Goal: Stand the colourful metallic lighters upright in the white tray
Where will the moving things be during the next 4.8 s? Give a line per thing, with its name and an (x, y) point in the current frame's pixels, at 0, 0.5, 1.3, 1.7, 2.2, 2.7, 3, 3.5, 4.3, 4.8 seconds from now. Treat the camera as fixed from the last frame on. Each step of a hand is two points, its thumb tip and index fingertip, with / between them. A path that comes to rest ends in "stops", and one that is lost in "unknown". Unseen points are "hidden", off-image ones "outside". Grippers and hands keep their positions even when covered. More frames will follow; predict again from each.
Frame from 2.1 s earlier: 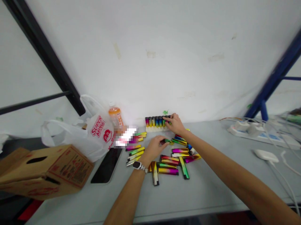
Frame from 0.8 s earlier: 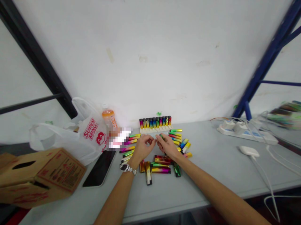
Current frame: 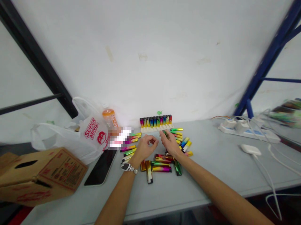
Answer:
green and gold lighter: (166, 134) (164, 124) (162, 122) stops
red and gold lighter: (163, 156) (159, 151) (154, 138) (151, 137) (161, 135) (159, 134) (158, 134) (147, 124) stops
magenta and gold lighter: (162, 169) (162, 169) (162, 169) (162, 169) (162, 169) (162, 169) (162, 169) (162, 169) (162, 169) (168, 177)
left hand: (158, 142)/(158, 145) (165, 157)/(164, 155) (157, 137)/(156, 137) (156, 135)/(155, 137) (152, 132)/(151, 130) (155, 135)/(156, 138) (155, 138)/(156, 141) (157, 140)/(157, 144) (157, 141)/(158, 143) (172, 158)/(169, 145)
right hand: (161, 133)/(161, 137) (163, 122)/(162, 119) (161, 120)/(160, 119) (159, 125)/(159, 118) (160, 128)/(161, 139) unknown

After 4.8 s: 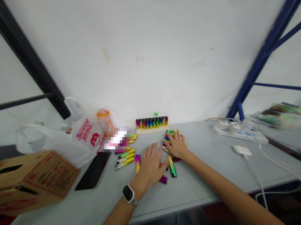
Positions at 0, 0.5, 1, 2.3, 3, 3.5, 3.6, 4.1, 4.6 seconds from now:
green and gold lighter: hidden hidden (163, 132) (163, 137) (161, 123) stops
red and gold lighter: hidden hidden hidden hidden (162, 134) (162, 134) (162, 134) (161, 132) (153, 134)
magenta and gold lighter: (163, 179) (159, 169) (155, 160) stops
green and gold lighter: (172, 167) (161, 153) (159, 154) (158, 154) hidden hidden hidden hidden hidden
magenta and gold lighter: (177, 159) (168, 155) (168, 151) stops
left hand: (167, 160)/(164, 147) (168, 155)/(161, 144) (157, 140)/(157, 140) (155, 139)/(156, 142) (159, 145)/(160, 146) (158, 145)/(159, 146) (157, 145)/(159, 146) (157, 144)/(158, 146) (151, 138)/(152, 138)
right hand: (164, 142)/(166, 134) (162, 137)/(160, 134) (163, 135)/(164, 134) (163, 130)/(161, 140) (161, 122)/(161, 119) (161, 121)/(160, 119) (163, 124)/(160, 119) (162, 136)/(160, 134) (156, 133)/(159, 133)

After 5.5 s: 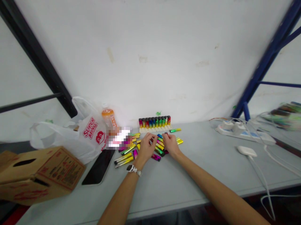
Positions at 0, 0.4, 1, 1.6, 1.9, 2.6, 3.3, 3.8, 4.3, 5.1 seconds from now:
red and gold lighter: (166, 134) (166, 134) (160, 128) (153, 125) stops
blue and gold lighter: (160, 136) (160, 136) (160, 136) (160, 136) (160, 136) (160, 136) (160, 130) (166, 136) (163, 130) (159, 123)
left hand: (157, 137)/(158, 140) (158, 138)/(159, 141) (158, 144)/(158, 145) (158, 147)/(158, 146) (157, 148)/(157, 146) (157, 145)/(157, 146) stops
right hand: (161, 133)/(164, 141) (161, 132)/(163, 140) (156, 127)/(158, 126) (152, 124)/(153, 122) (152, 125)/(153, 124) (156, 126)/(155, 121) (159, 133)/(161, 132) (166, 128)/(164, 138) unknown

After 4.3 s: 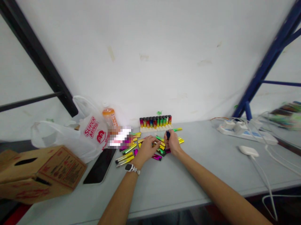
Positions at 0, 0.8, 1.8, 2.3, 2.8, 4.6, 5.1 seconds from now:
blue and gold lighter: (164, 130) (160, 122) (158, 123) (158, 123) (158, 123) hidden hidden
green and gold lighter: hidden hidden (152, 142) (154, 133) hidden (149, 130) (151, 124)
left hand: (160, 142)/(160, 144) (159, 143)/(158, 145) (155, 140)/(155, 142) (156, 134)/(155, 133) unknown

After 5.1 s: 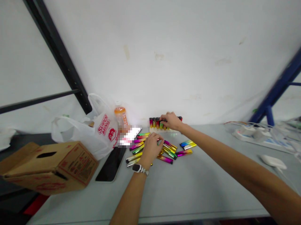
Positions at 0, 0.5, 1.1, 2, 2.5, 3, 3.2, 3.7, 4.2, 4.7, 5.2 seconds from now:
magenta and gold lighter: hidden hidden (172, 145) (180, 137) (181, 136) (171, 131) (164, 125) (157, 124) stops
gold metallic lighter: hidden hidden hidden hidden hidden hidden hidden hidden (169, 149) (169, 137) (182, 136)
left hand: (162, 139)/(163, 141) (164, 143)/(165, 144) (161, 141)/(163, 141) (168, 143)/(171, 143) (168, 143)/(171, 143) (167, 146)/(168, 145) (167, 148)/(168, 146) (166, 148)/(167, 147) (161, 144)/(164, 143) (158, 140)/(162, 140) (163, 140)/(167, 141)
right hand: (162, 122)/(160, 121) (162, 123)/(161, 121) (169, 144)/(173, 143) (184, 129)/(182, 142) (184, 129)/(180, 140) (169, 133)/(170, 130) (163, 126)/(163, 123) (157, 124)/(156, 124) (161, 129)/(159, 123) (167, 139)/(171, 140) (182, 129)/(180, 141)

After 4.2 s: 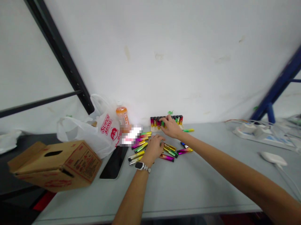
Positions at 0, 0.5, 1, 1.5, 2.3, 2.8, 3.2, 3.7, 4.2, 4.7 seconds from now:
gold metallic lighter: (170, 148) (170, 135) (183, 134) (184, 136) (173, 127) (167, 126) stops
green and gold lighter: (172, 153) (172, 153) (172, 153) (172, 153) (172, 151) (172, 147) (172, 145) (170, 139) (169, 133) (183, 132)
left hand: (162, 142)/(166, 142) (159, 138)/(164, 138) (164, 138)/(168, 139) (166, 139)/(170, 140) (172, 153)/(172, 150) (170, 149)/(170, 147) (171, 145)/(171, 144) (170, 140)/(169, 140) (168, 133)/(167, 133) (173, 136)/(172, 137)
right hand: (162, 128)/(160, 122) (168, 138)/(172, 138) (183, 127)/(180, 139) (185, 129)/(184, 141) (171, 127)/(170, 122) (167, 125)/(164, 126) (168, 125)/(165, 125) (166, 123)/(165, 123) (173, 126)/(171, 122) (180, 132)/(181, 135)

